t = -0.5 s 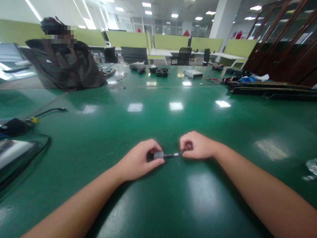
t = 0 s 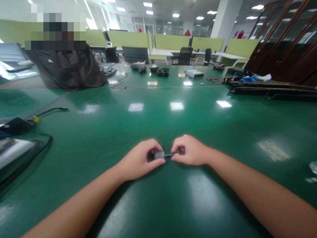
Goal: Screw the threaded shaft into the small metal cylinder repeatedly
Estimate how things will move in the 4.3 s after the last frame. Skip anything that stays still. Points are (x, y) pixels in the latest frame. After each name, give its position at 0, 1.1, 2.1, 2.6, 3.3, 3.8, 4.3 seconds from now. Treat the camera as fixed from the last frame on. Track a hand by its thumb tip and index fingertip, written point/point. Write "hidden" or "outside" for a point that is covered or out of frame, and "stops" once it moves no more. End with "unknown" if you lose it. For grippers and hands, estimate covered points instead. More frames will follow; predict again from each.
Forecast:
right hand: (173, 160)/(174, 157) (171, 161)/(169, 159) (184, 156)/(182, 155) (170, 159)/(166, 154) (170, 159)/(167, 157) (171, 159)/(169, 158) (173, 159)/(170, 158)

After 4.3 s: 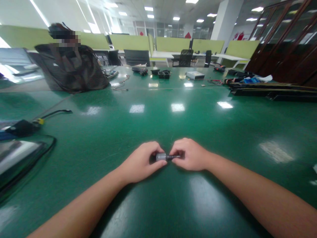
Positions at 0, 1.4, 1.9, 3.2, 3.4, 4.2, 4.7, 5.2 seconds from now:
right hand: (175, 161)/(172, 160) (184, 156)/(182, 156) (173, 161)/(170, 158) (174, 162)/(175, 160) (180, 161)/(181, 160) (172, 161)/(167, 158) (171, 162)/(168, 160) (174, 162)/(170, 161)

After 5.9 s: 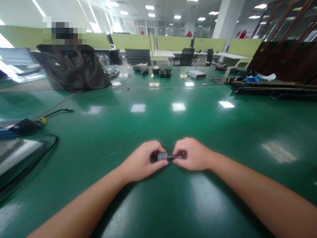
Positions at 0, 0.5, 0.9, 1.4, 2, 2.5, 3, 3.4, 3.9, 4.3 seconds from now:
right hand: (175, 161)/(176, 159) (184, 159)/(184, 157) (172, 163)/(168, 159) (172, 161)/(168, 159) (173, 162)/(170, 160) (175, 161)/(172, 159) (185, 155)/(183, 154) (186, 156)/(184, 156) (172, 163)/(169, 161) (172, 162)/(169, 159)

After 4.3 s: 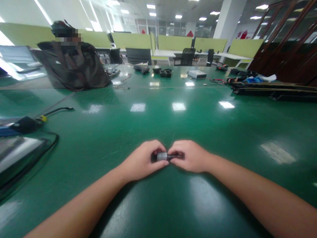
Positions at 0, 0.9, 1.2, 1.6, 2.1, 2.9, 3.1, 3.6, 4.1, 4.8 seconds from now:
right hand: (173, 161)/(170, 159) (175, 160)/(171, 160) (176, 161)/(172, 159) (173, 162)/(173, 159) (182, 160)/(182, 158) (175, 161)/(172, 158) (173, 161)/(169, 159) (173, 162)/(169, 159) (173, 160)/(170, 159) (177, 161)/(173, 160)

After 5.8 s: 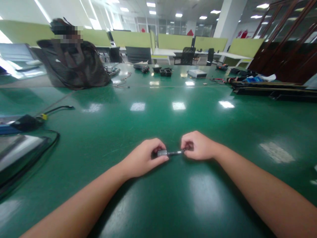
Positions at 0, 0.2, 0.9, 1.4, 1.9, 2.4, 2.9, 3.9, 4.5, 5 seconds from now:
right hand: (187, 153)/(184, 153) (185, 155)/(182, 154) (176, 157)/(171, 155) (173, 158)/(170, 155) (178, 157)/(176, 156) (191, 151)/(188, 150) (190, 151)/(187, 151) (172, 156)/(170, 154) (173, 157)/(170, 155) (175, 157)/(172, 156)

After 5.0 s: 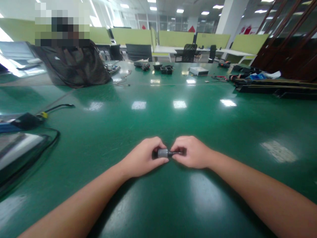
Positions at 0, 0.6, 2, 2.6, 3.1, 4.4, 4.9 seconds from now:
right hand: (175, 157)/(173, 156) (173, 158)/(173, 155) (180, 157)/(179, 156) (174, 157)/(170, 155) (174, 158)/(171, 156) (185, 157)/(184, 156) (176, 158)/(175, 156)

